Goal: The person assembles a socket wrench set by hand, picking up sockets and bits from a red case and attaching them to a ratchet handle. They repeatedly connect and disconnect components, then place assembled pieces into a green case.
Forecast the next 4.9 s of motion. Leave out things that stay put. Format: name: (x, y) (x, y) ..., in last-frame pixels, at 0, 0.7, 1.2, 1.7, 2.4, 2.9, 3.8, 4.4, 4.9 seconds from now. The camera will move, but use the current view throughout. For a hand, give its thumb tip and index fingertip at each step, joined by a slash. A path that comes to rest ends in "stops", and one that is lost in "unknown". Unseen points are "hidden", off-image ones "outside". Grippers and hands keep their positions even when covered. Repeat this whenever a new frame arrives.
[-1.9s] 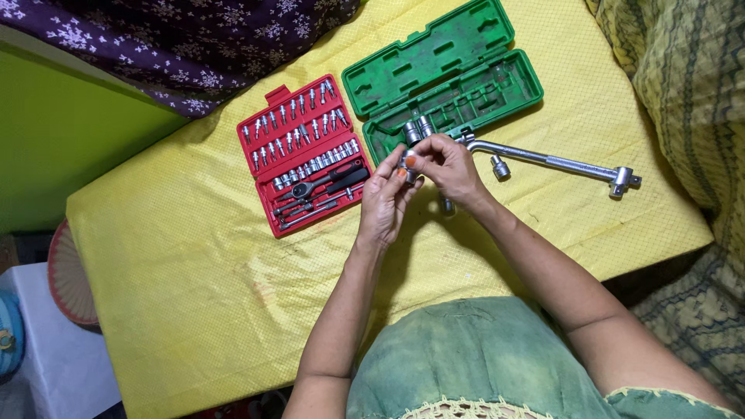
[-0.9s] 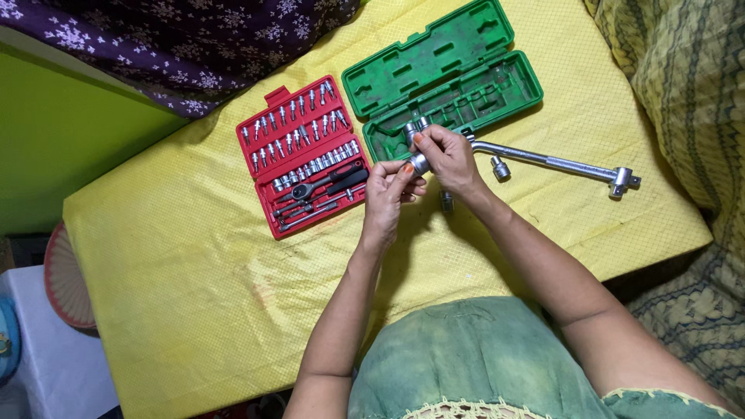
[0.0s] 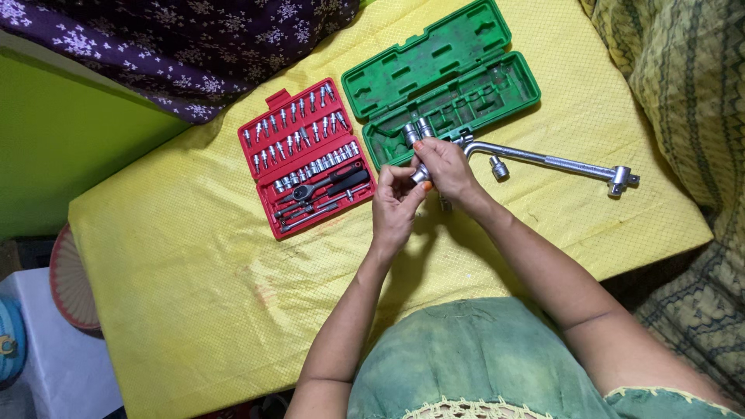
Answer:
large chrome socket: (419, 172) (419, 176) (411, 178) (397, 161) (410, 130) (411, 118) (414, 124) stops
medium chrome socket: (446, 203) (446, 203) (446, 203) (446, 203) (446, 203) (446, 203) (446, 203) (446, 203) (458, 181)
left hand: (427, 183)/(414, 175) (425, 187)/(411, 173) (413, 191)/(403, 178) (401, 176)/(396, 153) (404, 129)/(404, 117) (412, 136)/(403, 115) (427, 148)/(422, 119) (455, 182)/(454, 166) (458, 185)/(454, 171)
right hand: (417, 142)/(415, 165) (419, 144)/(420, 163) (417, 165)/(412, 163) (415, 167)/(414, 161) (432, 134)/(415, 126) (446, 126)/(422, 122) (479, 140)/(462, 129) (528, 152)/(523, 144) (482, 180)/(476, 173)

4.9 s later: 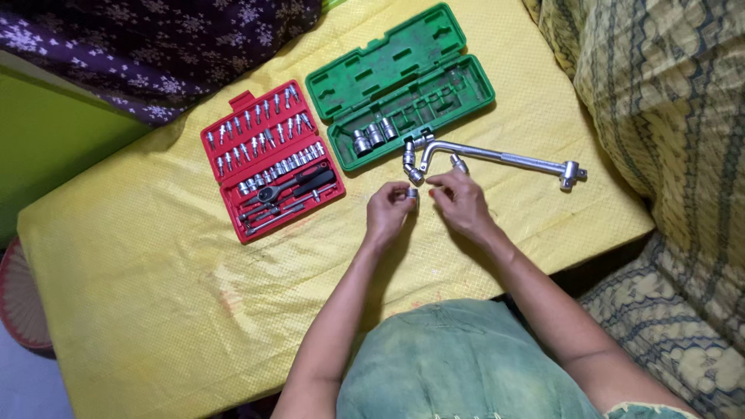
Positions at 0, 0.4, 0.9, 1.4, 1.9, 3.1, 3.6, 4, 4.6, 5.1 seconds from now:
medium chrome socket: (412, 196) (404, 186) (389, 164) (393, 150) (393, 148) (383, 151) (387, 158) (385, 154) stops
left hand: (412, 200)/(410, 186) (406, 194)/(400, 171) (394, 169)/(387, 151) (385, 153)/(388, 145) (388, 153)/(393, 150) (385, 153)/(382, 149) (380, 156)/(382, 157) (374, 152)/(384, 153) (392, 160)/(388, 149) (368, 150)/(390, 167)
right hand: (433, 195)/(429, 188) (403, 174)/(407, 178) (385, 148)/(397, 158) (388, 115)/(404, 134) (388, 116)/(397, 141) (379, 117)/(390, 141) (376, 126)/(390, 144) (378, 130)/(387, 146) (387, 120)/(393, 142) (392, 120)/(386, 139)

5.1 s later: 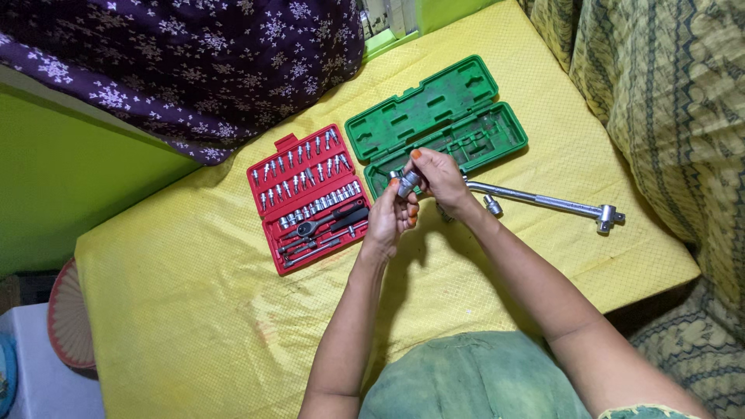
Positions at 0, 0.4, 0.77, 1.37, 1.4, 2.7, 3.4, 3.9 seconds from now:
medium chrome socket: (409, 183) (402, 183) (398, 181) (392, 191) (392, 192) (409, 181) (414, 184) (416, 184)
left hand: (392, 181)/(413, 197) (395, 180)/(401, 177) (400, 189)/(387, 169) (390, 187)/(379, 164) (389, 188)/(378, 164) (407, 185)/(403, 179) (401, 184)/(406, 185) (402, 181)/(412, 191)
right hand: (415, 154)/(409, 172) (406, 172)/(405, 176) (408, 174)/(409, 179) (399, 187)/(392, 174) (396, 190)/(390, 176) (413, 158)/(416, 175) (421, 152)/(415, 174) (421, 155)/(418, 174)

